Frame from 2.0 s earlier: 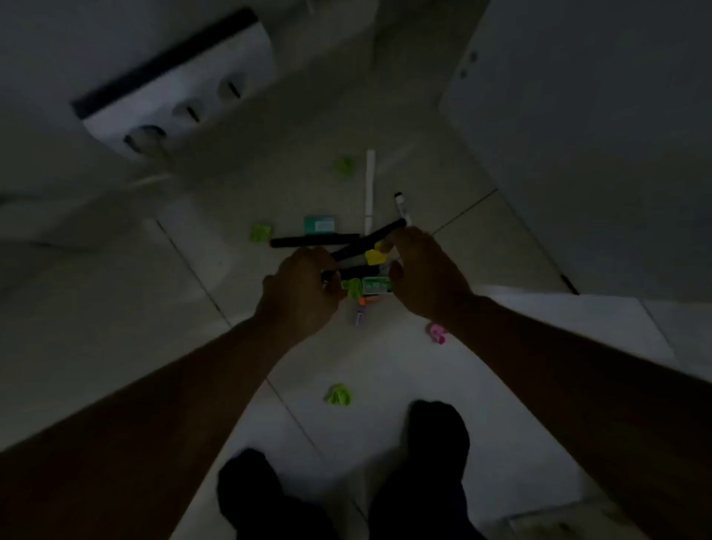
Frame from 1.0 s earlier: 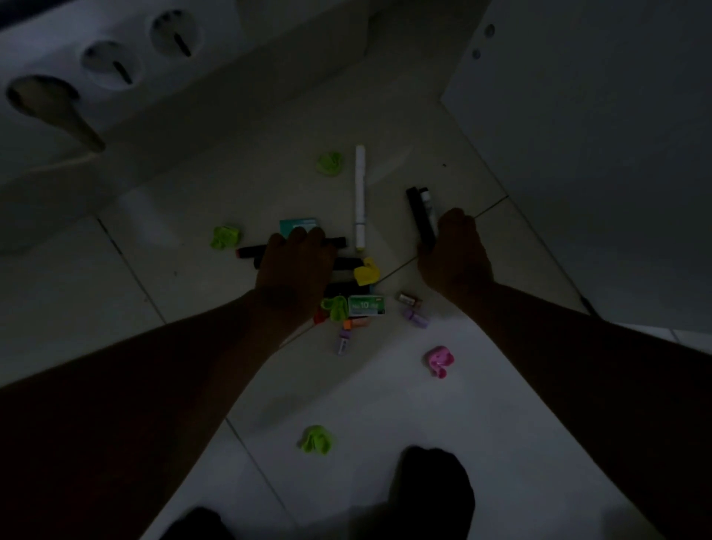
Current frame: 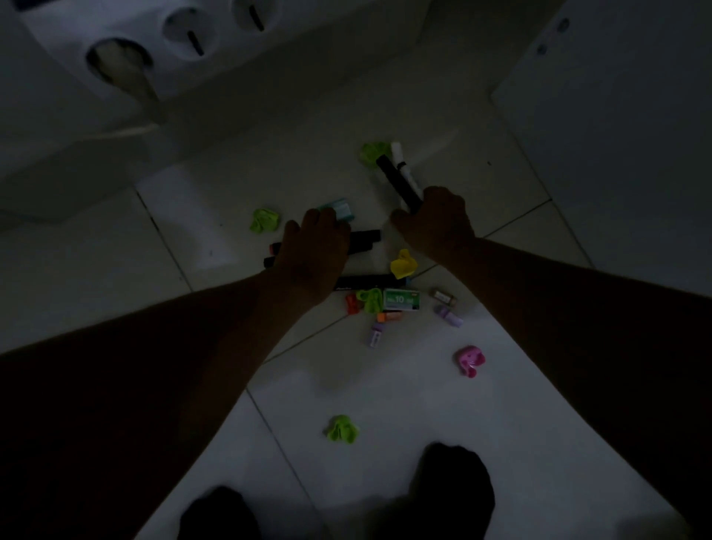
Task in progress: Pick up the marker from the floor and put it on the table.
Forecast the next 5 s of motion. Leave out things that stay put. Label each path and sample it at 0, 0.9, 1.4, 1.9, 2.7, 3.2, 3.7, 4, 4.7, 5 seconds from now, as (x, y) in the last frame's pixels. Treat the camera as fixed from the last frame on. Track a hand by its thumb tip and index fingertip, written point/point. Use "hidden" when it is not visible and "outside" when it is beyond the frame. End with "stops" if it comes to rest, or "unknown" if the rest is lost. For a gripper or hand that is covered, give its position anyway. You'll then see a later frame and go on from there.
bunch of black and white markers: (405, 187) (359, 280) (427, 256) hidden hidden hidden hidden hidden hidden hidden
pair of black markers: (325, 247) (253, 260) (187, 295) hidden hidden hidden hidden hidden hidden hidden
left hand: (335, 246)/(338, 216) (289, 256)/(252, 240) (284, 218)/(230, 229) unknown
right hand: (397, 208)/(419, 206) (375, 299)/(369, 253) (374, 285)/(378, 255) unknown

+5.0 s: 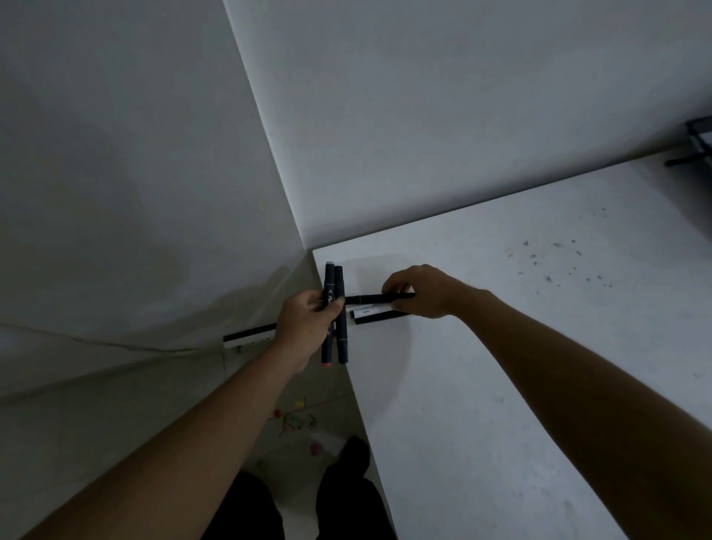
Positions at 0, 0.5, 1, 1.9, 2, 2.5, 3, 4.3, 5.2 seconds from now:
pair of black markers: (335, 314) (334, 304) (344, 290) (365, 275) (371, 277) (378, 298) (381, 302) (375, 293) (373, 296)
left hand: (341, 298)/(335, 296) (343, 290)/(337, 285) (352, 276)/(346, 272) (370, 257)/(357, 267) (373, 263)/(354, 270) (366, 328)/(353, 286) (362, 323)/(357, 290) (339, 322)/(335, 286) (350, 327)/(345, 296)
right hand: (394, 304)/(384, 293) (397, 309)/(388, 306) (393, 302)/(387, 302) (382, 289)/(372, 275) (390, 286)/(378, 275) (401, 287)/(381, 280) (409, 292)/(391, 286) (396, 295)/(393, 270) (393, 292)/(388, 285)

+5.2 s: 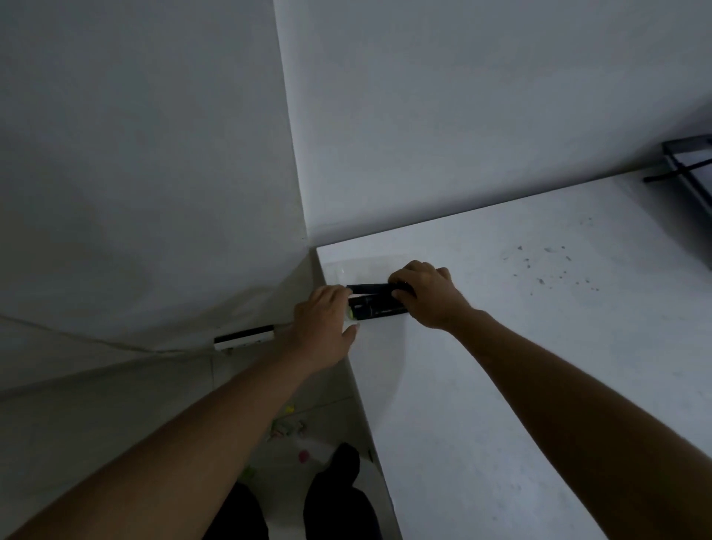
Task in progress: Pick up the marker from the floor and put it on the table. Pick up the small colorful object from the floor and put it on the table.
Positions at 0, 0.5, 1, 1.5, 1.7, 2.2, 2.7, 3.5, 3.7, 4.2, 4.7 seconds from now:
pair of black markers: (376, 293) (376, 301) (379, 302) (392, 298) stops
small pink plastic toy: (304, 457) (304, 457) (304, 457) (304, 457) (304, 457) (304, 457) (304, 457) (302, 456) (283, 436) hidden hidden
small green plastic toy: hidden hidden hidden hidden hidden (236, 472) (236, 472) (247, 451) (250, 446) (255, 435) hidden
left hand: (357, 320)/(351, 290) (365, 319)/(359, 293) (360, 318)/(355, 281) (262, 366)/(265, 343) (195, 403)/(205, 376) (169, 440)/(180, 417) (236, 445)/(235, 429) (250, 474)/(252, 457) (249, 471)/(251, 462) (260, 440)/(260, 425) (265, 418)/(271, 408)
right hand: (398, 288)/(392, 281) (399, 303)/(388, 286) (395, 306)/(397, 274) (317, 341)/(319, 320) (248, 384)/(257, 367) (233, 447)/(244, 435) (273, 460)/(280, 449) (293, 452)/(300, 445) (275, 438)/(280, 429) (274, 423)/(276, 412) (286, 410)/(289, 402)

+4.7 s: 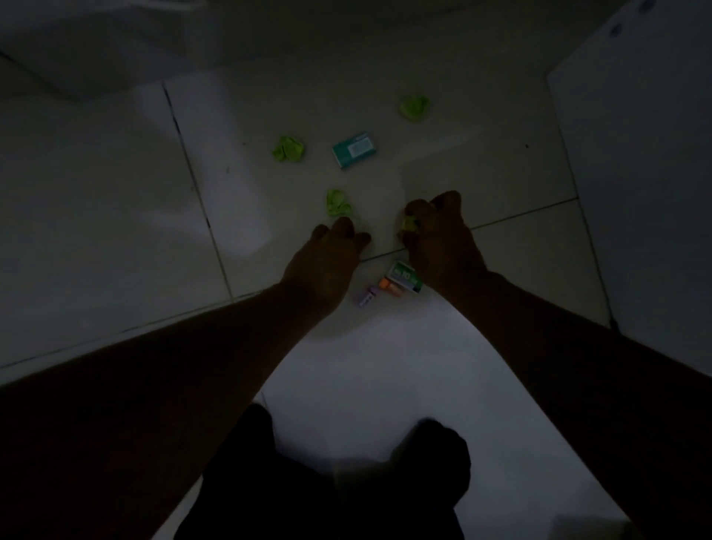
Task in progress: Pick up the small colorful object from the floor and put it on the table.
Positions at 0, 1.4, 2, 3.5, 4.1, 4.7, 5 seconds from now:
round green plastic toy: (415, 107) (417, 128) (417, 152) hidden hidden hidden hidden
small green plastic toy: (289, 148) (310, 160) (308, 194) hidden hidden hidden hidden
left hand: (354, 254)/(364, 231) (317, 161)/(304, 149) (329, 193)/(319, 206) unknown
right hand: (408, 234)/(411, 215) (413, 149)/(428, 120) (409, 186)/(422, 163) unknown

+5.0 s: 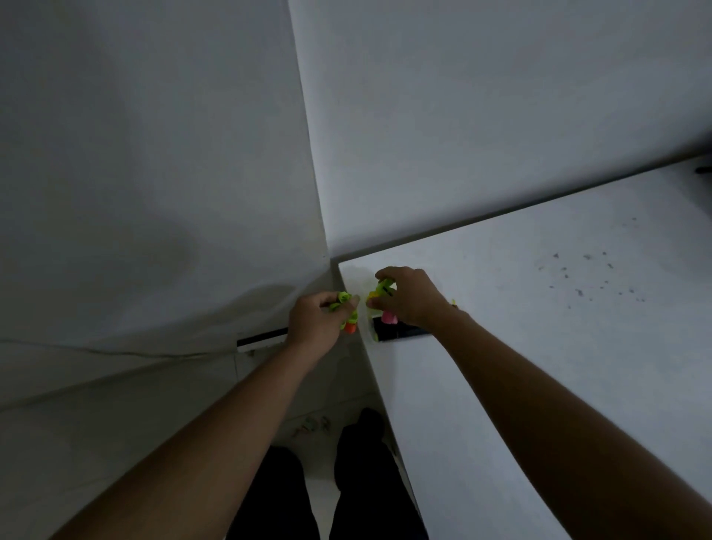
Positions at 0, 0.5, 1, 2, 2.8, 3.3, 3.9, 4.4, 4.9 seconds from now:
small pink plastic toy: (389, 317) (379, 296) (382, 286) stops
small red plastic toy: (349, 327) (356, 330) (358, 328) (358, 323) (382, 314) (371, 315) hidden hidden (392, 296)
small green plastic toy: (352, 317) (358, 320) (361, 318) (359, 313) (383, 303) (372, 304) (377, 302) (382, 301) (361, 300)
round green plastic toy: (384, 289) (398, 275) (412, 275) (395, 295) (414, 281) (396, 290) stops
small green plastic toy: (344, 298) (351, 302) (354, 299) (353, 295) (376, 284) (362, 284) (369, 272) (373, 281) (351, 286)
left hand: (356, 297)/(350, 300) (362, 298)/(353, 299) (364, 296)/(354, 298) (365, 294)/(354, 296) (389, 278)/(382, 292) (371, 280)/(368, 287) (376, 265)/(374, 273) (380, 277)/(379, 285) (356, 277)/(356, 291)
right hand: (369, 302)/(379, 275) (380, 280)/(388, 263) (395, 281)/(409, 261) (404, 285)/(409, 281) (425, 279)/(427, 271) (395, 299)/(402, 297) (381, 287)/(376, 287) (391, 301)/(388, 297) (394, 299)/(395, 291)

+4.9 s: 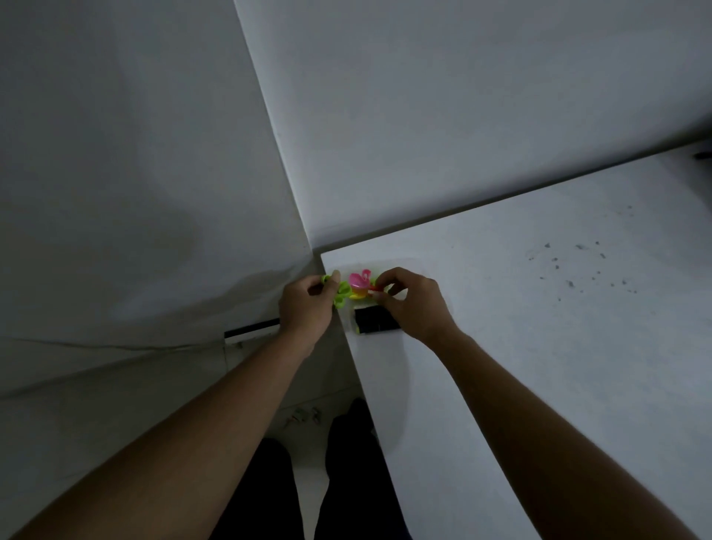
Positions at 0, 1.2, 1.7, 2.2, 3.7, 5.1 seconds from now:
small red plastic toy: (375, 289) (358, 302) hidden hidden hidden hidden
small green plastic toy: (342, 294) (377, 286) (378, 287) (379, 291) (357, 308) hidden
small green plastic toy: (327, 279) (336, 278) (354, 279) (355, 281) (342, 298) hidden
left hand: (336, 269)/(336, 284) (345, 273)/(332, 282) (371, 288)/(346, 287) (372, 295)/(348, 285) (302, 352)/(296, 330) (267, 433)/(267, 427)
right hand: (376, 292)/(378, 284) (377, 293)/(385, 287) (385, 291)/(389, 284) (387, 297)/(386, 284) (336, 336)/(336, 327) (298, 438)/(303, 431)

